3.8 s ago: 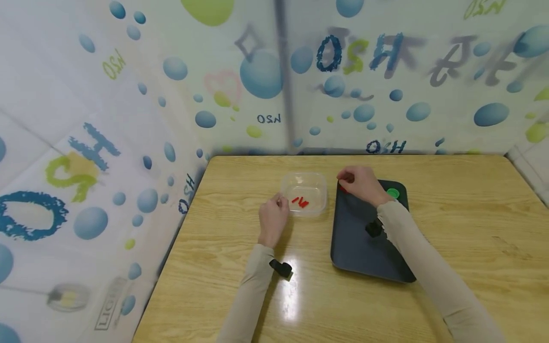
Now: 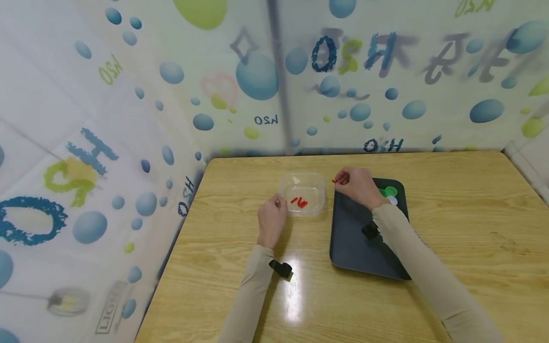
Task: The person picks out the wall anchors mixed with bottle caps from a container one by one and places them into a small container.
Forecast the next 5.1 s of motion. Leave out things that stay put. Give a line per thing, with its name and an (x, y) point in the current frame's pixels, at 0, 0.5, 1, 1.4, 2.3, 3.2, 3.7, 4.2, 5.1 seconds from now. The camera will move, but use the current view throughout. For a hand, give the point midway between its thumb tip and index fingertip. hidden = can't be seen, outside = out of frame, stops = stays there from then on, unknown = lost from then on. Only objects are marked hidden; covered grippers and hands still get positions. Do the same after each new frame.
red wall anchor: (335, 180) (324, 180) (316, 181) (307, 182) (305, 197) stops
right hand: (331, 183) (320, 183) (312, 182) (304, 185) (307, 184) (334, 183) (342, 187) stops

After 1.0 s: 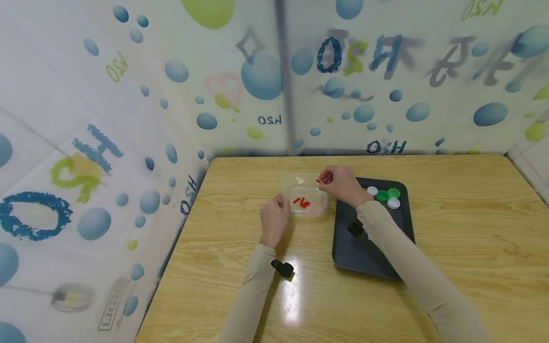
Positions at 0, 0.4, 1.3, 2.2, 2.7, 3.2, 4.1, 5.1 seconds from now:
red wall anchor: (319, 181) (310, 183) (308, 198) stops
right hand: (315, 183) (307, 185) (310, 184) (337, 184) (345, 188) (344, 189) (342, 190) (346, 187)

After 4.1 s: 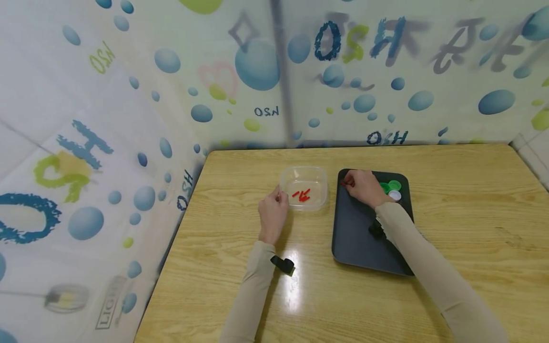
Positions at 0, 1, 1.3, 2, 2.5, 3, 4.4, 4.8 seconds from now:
red wall anchor: (346, 182) (351, 178) (351, 177) (348, 175) (339, 173) (331, 175) (304, 179) (307, 180)
right hand: (342, 184) (346, 180) (346, 179) (345, 176) (337, 176) (329, 178) (301, 182) (301, 182)

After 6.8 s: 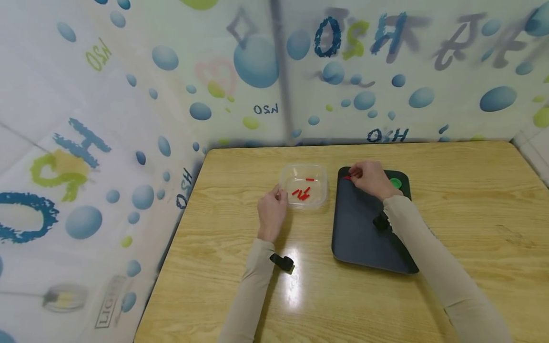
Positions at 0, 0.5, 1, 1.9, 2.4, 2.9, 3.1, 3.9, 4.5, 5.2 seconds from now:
red wall anchor: (347, 177) (347, 177) (348, 179) (347, 180) (348, 174) (345, 172) (342, 172) (333, 172) (323, 173) (311, 175)
right hand: (347, 176) (344, 178) (344, 180) (342, 182) (342, 177) (339, 176) (337, 176) (328, 175) (318, 176) (306, 179)

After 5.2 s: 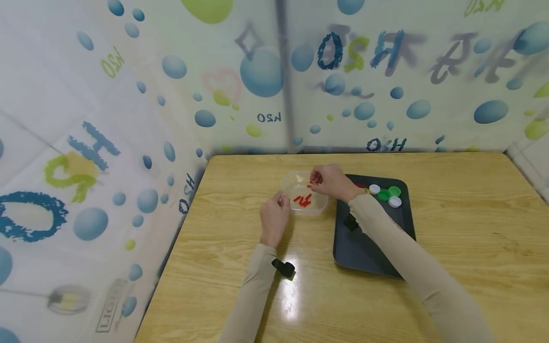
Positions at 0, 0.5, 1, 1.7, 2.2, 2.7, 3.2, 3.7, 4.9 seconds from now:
red wall anchor: (313, 181) (308, 184) (301, 194) stops
right hand: (308, 184) (305, 185) (308, 181) (324, 178) (335, 178) (343, 179) (349, 184) (347, 187) (346, 190)

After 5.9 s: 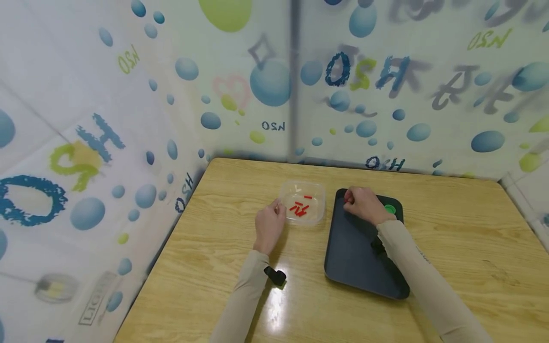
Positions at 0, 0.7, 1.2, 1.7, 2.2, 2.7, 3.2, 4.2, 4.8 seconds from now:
red wall anchor: (347, 199) (345, 192) (339, 191) (332, 190) (323, 190) (313, 191) (303, 194) (300, 209) (300, 209)
right hand: (341, 203) (339, 197) (334, 194) (327, 192) (316, 193) (306, 194) (300, 195) (322, 191) (342, 188)

